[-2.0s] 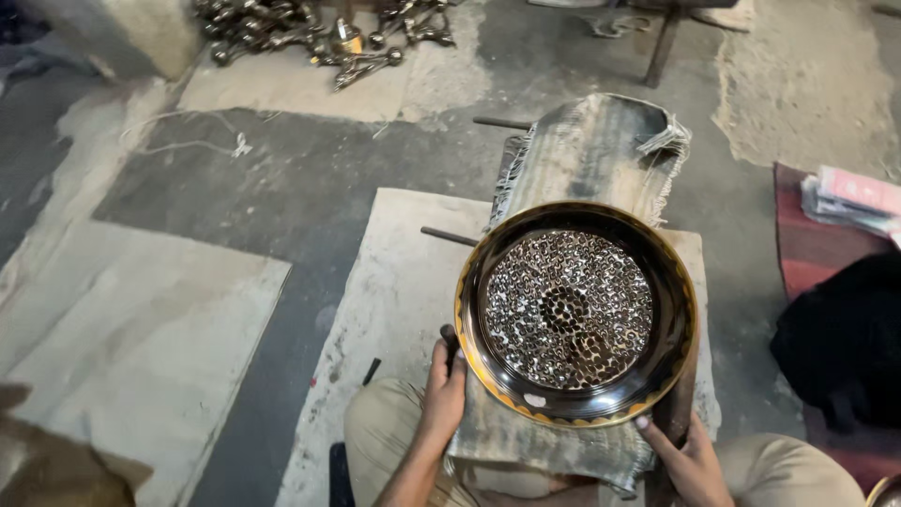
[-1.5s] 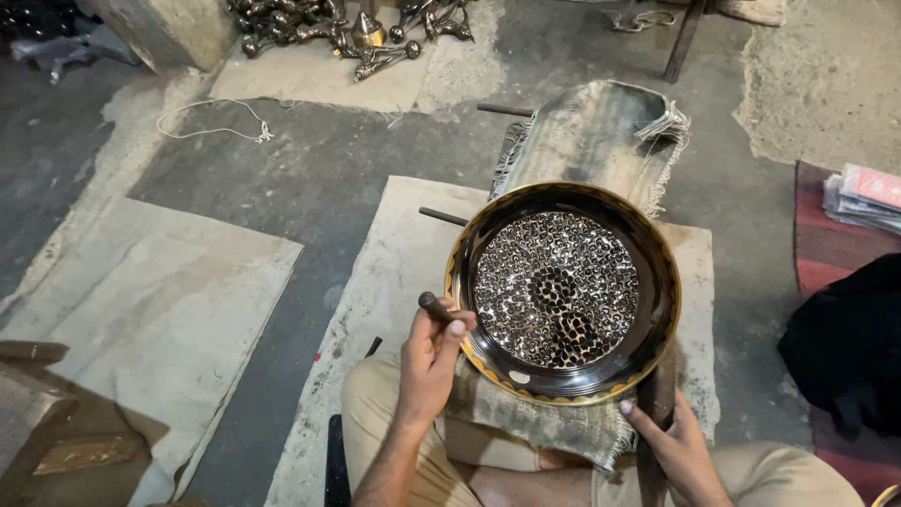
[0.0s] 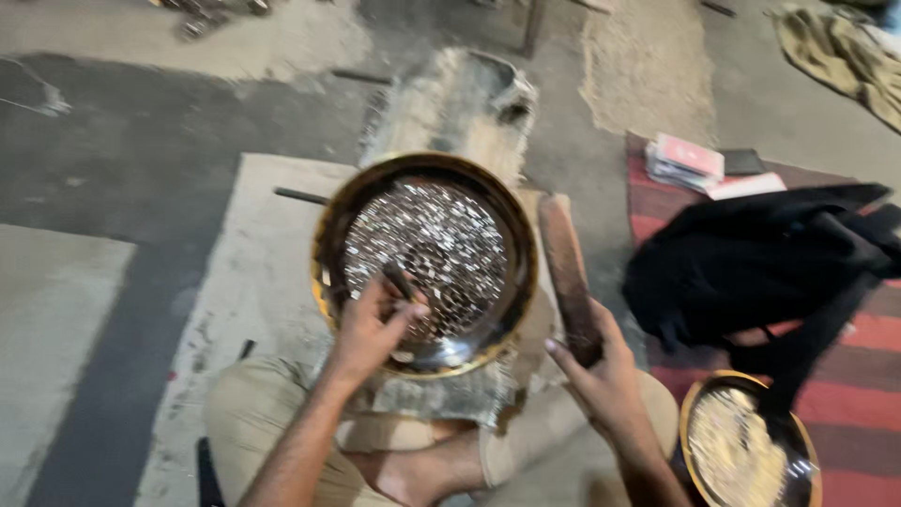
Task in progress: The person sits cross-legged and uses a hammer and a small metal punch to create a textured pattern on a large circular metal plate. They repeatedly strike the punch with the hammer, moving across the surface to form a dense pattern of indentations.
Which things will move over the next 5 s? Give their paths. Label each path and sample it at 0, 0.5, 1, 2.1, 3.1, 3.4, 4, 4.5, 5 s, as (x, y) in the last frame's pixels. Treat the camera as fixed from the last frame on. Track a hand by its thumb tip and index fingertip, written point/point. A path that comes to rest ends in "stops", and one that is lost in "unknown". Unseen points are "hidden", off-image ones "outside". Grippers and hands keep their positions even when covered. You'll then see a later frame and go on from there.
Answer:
small dark metal punch: (401, 283) (400, 279) (398, 280) (441, 278) (445, 279) (446, 282) (447, 278) (447, 283) (446, 276)
long wooden hammer stick: (573, 293) (575, 292) (577, 288) (535, 258) (529, 259) (544, 272) (544, 268) (546, 276) (571, 250)
left hand: (420, 308)/(411, 280) (422, 306)/(408, 275) (421, 307)/(407, 275) (451, 302)/(443, 276) (452, 304)/(447, 279) (453, 302)/(448, 278) (453, 303)/(448, 272) stops
right hand: (553, 345)/(579, 299) (552, 343)/(576, 298) (553, 340)/(577, 296) (553, 290)/(555, 240) (544, 292)/(539, 242) (572, 297)/(552, 246) (571, 304)/(561, 249) (570, 305)/(561, 252) (590, 295)/(593, 235)

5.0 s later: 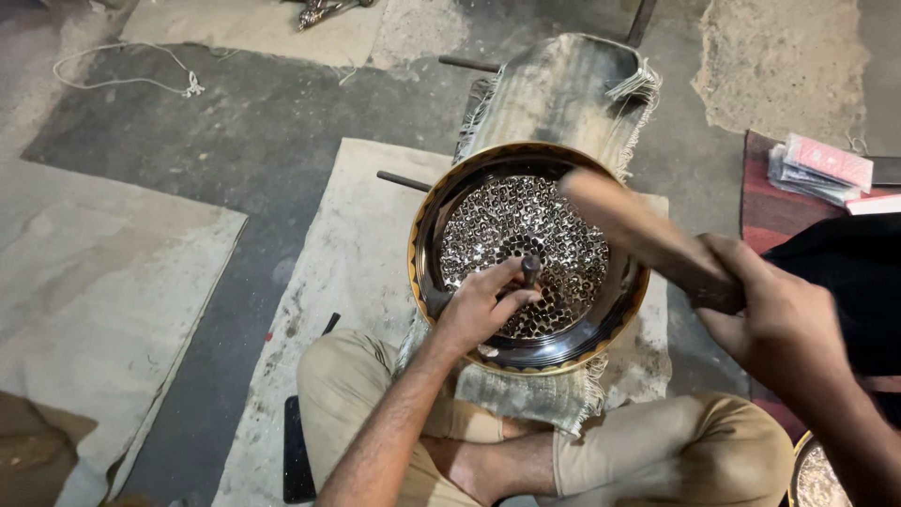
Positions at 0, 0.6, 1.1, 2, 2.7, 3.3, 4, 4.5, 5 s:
long wooden hammer stick: (679, 258) (683, 283) (659, 262) (646, 249) (646, 245) (665, 200) (639, 253) (651, 262) (680, 270)
left hand: (537, 297)/(535, 267) (536, 288)/(528, 260) (525, 282)/(522, 249) (527, 284)/(520, 252) (528, 283)/(523, 250) (531, 282)/(526, 248) (530, 285)/(526, 260) (533, 286)/(529, 254) (534, 288)/(532, 248)
right hand: (696, 309)/(708, 243) (699, 317)/(704, 262) (661, 309)/(685, 257) (669, 290)/(674, 237) (675, 292)/(680, 233) (657, 261)/(686, 189) (686, 276)/(639, 220) (695, 289)/(656, 229) (726, 299)/(685, 236)

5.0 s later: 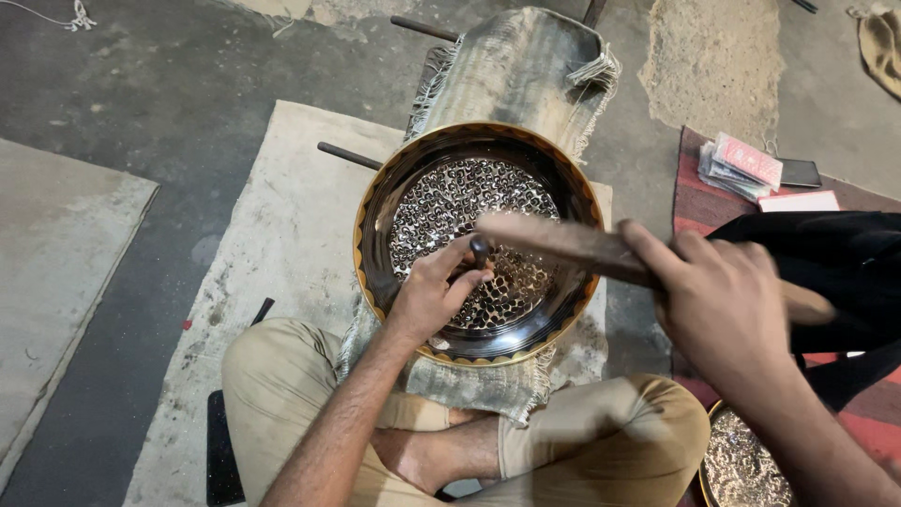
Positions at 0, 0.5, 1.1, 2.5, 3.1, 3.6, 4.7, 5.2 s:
small dark metal punch: (480, 253) (491, 249) (487, 226) (533, 258) (532, 257) (534, 251) (507, 248) (505, 254)
long wooden hammer stick: (626, 261) (623, 227) (639, 261) (647, 292) (622, 310) (686, 306) (627, 247) (614, 273)
left hand: (485, 275)/(484, 234) (493, 274)/(489, 235) (500, 258)/(493, 218) (515, 277)/(539, 244) (513, 276)/(538, 245) (516, 275)/(535, 240) (503, 275)/(512, 237) (503, 275)/(509, 237)
right hand: (667, 290)/(633, 227) (639, 278)/(653, 199) (652, 320)/(669, 245) (624, 332)/(663, 276) (633, 353)/(651, 297) (652, 345)/(696, 300) (642, 297)/(656, 234) (645, 308)/(638, 250)

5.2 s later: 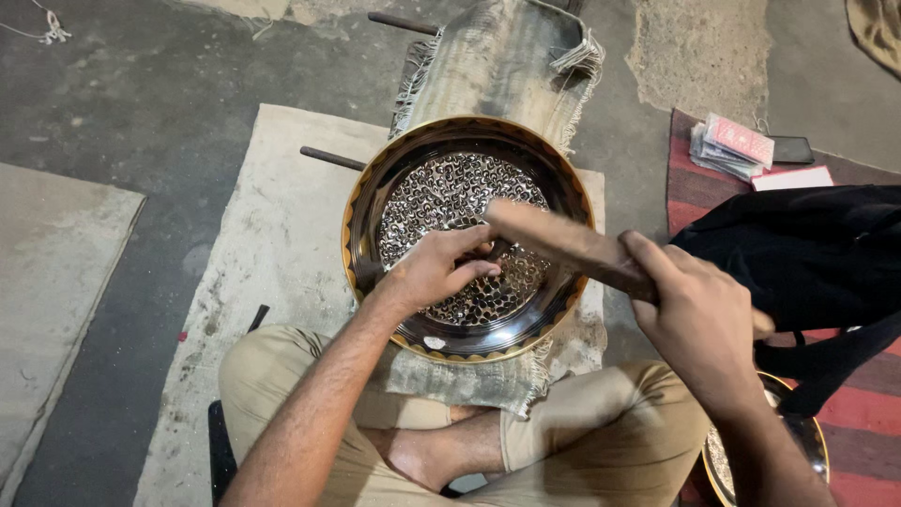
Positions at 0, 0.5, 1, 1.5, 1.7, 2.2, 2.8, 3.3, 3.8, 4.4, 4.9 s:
small dark metal punch: (498, 248) (503, 242) (503, 243) (505, 240) (497, 233) (513, 242) (515, 241) (517, 240) (517, 241) (526, 241) (477, 243)
long wooden hammer stick: (608, 262) (615, 270) (627, 262) (637, 278) (650, 264) (707, 224) (624, 264) (627, 275) (632, 273) (641, 269) (632, 265)
left hand: (497, 270)/(501, 231) (495, 269)/(502, 229) (496, 269)/(508, 230) (497, 268)/(501, 229) (500, 260)/(499, 217) (506, 266)/(514, 227) (504, 267)/(516, 228) (506, 268)/(518, 225) (505, 267)/(519, 226) (511, 268)/(527, 226) (484, 265)/(481, 231)
right hand: (641, 295)/(631, 237) (645, 304)/(637, 253) (638, 309)/(653, 248) (664, 320)/(660, 258) (650, 316)/(679, 249) (652, 275)/(693, 227) (645, 314)/(655, 248) (644, 319)/(658, 263) (651, 323)/(664, 259) (648, 310)/(669, 249) (659, 305)/(651, 240)

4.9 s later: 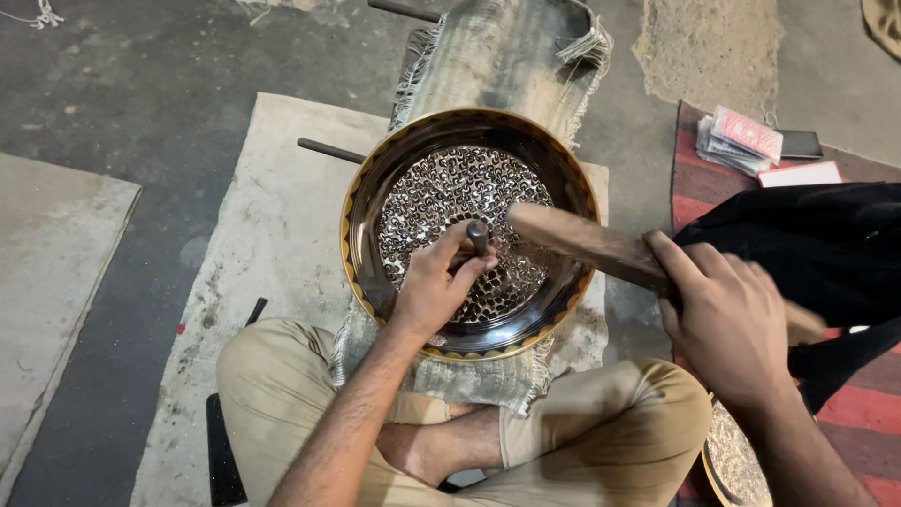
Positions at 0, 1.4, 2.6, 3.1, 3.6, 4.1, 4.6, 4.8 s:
small dark metal punch: (479, 238) (497, 250) (501, 250) (499, 248) (439, 247) (448, 263) stops
long wooden hammer stick: (636, 262) (704, 209) (630, 272) (650, 255) (637, 273) (627, 226) (548, 210) (553, 215)
left hand: (486, 260)/(483, 225) (497, 274)/(502, 230) (498, 276)/(507, 232) (501, 272)/(509, 230) (467, 260)/(443, 235) (469, 274)/(448, 255) (475, 270)/(455, 257) (468, 275)/(461, 263)
right hand: (663, 304)/(656, 237) (638, 264)/(685, 204) (652, 316)/(653, 239) (655, 298)/(677, 223) (657, 313)/(660, 243) (639, 235)/(592, 198) (563, 236)/(535, 172) (588, 216)/(522, 181)

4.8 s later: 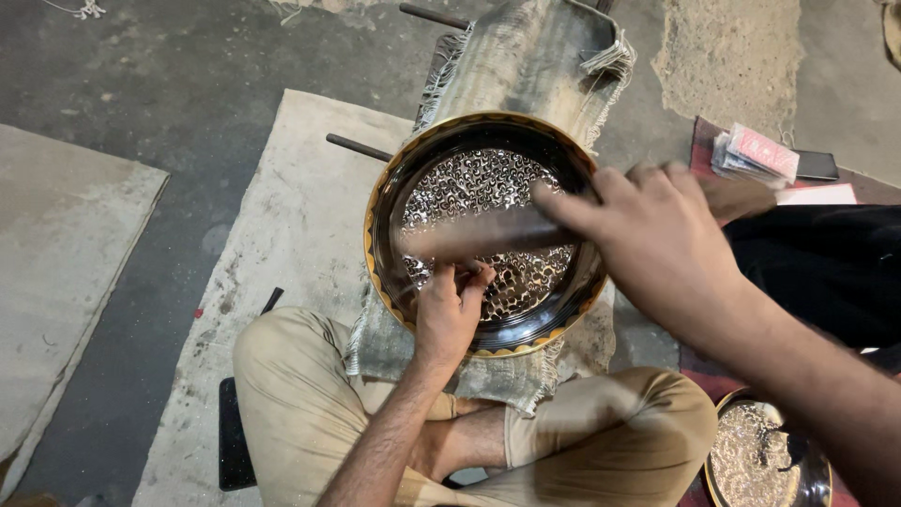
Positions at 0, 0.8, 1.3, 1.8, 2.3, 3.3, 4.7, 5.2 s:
small dark metal punch: (466, 265) (469, 266) (470, 268) (467, 263) (468, 258) (466, 249) (485, 266) (489, 272)
long wooden hammer stick: (570, 220) (613, 226) (625, 234) (615, 239) (653, 229) (624, 251) (588, 257) (613, 272)
left hand: (481, 275)/(475, 263) (488, 275)/(473, 266) (485, 278)/(475, 263) (485, 273)/(476, 264) (484, 273)/(471, 248) (487, 268)/(471, 238) (486, 284)/(487, 245) (496, 287)/(491, 256)
right hand: (604, 222)/(541, 185) (634, 231)/(568, 190) (644, 242)/(573, 196) (628, 253)/(586, 200) (675, 243)/(613, 192) (650, 299)/(654, 218) (628, 294)/(605, 222) (647, 299)/(621, 240)

